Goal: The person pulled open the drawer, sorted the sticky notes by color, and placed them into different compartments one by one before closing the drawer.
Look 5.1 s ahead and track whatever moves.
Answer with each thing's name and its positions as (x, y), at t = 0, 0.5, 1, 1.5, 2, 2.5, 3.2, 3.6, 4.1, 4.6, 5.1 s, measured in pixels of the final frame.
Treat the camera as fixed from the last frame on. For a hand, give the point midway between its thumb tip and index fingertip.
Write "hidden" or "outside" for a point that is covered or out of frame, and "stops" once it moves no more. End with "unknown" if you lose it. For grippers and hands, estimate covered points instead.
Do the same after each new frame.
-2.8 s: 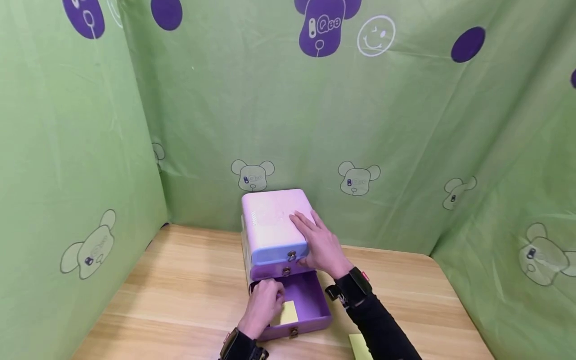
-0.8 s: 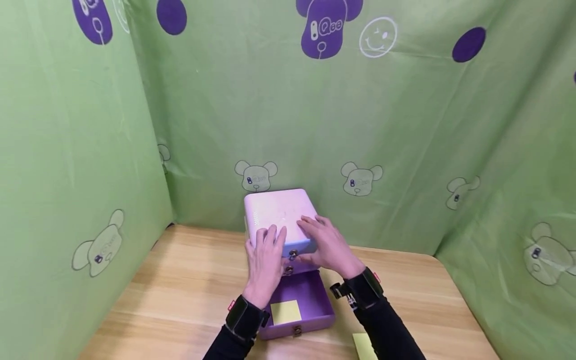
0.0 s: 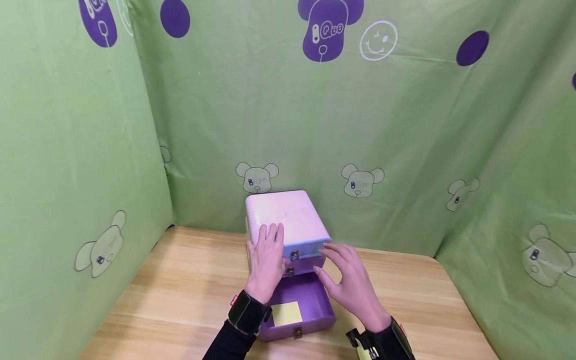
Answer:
yellow sticky note pad: (364, 353) (364, 353) (364, 353) (364, 353) (364, 353) (360, 343) (363, 344) (363, 345) (361, 344) stops
right hand: (331, 259) (344, 277) (359, 292) (364, 308) (365, 319) (362, 325) (375, 340) (378, 345) (374, 338) (375, 332) (376, 326)

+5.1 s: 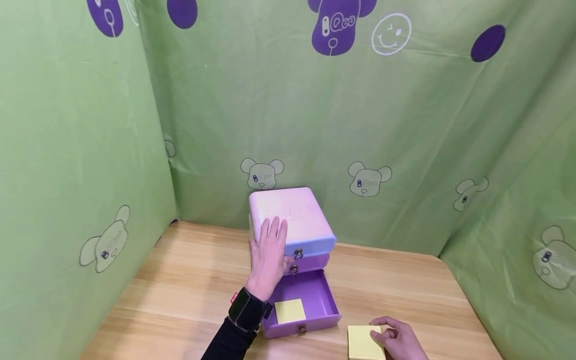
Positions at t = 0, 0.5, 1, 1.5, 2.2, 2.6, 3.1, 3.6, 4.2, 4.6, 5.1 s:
yellow sticky note pad: (365, 342) (365, 331) (360, 319) (347, 305) (325, 287) (313, 284) (308, 284) (303, 293) (294, 297) (289, 302) (289, 304)
right hand: (381, 327) (382, 316) (379, 303) (366, 291) (345, 273) (332, 272) (328, 274) (320, 280) (312, 289) (310, 294) (308, 295)

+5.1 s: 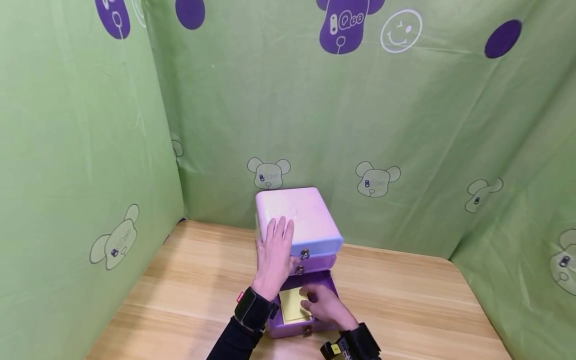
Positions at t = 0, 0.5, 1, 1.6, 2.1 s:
right hand: (314, 295) (318, 296) (310, 329) (302, 336) (302, 334)

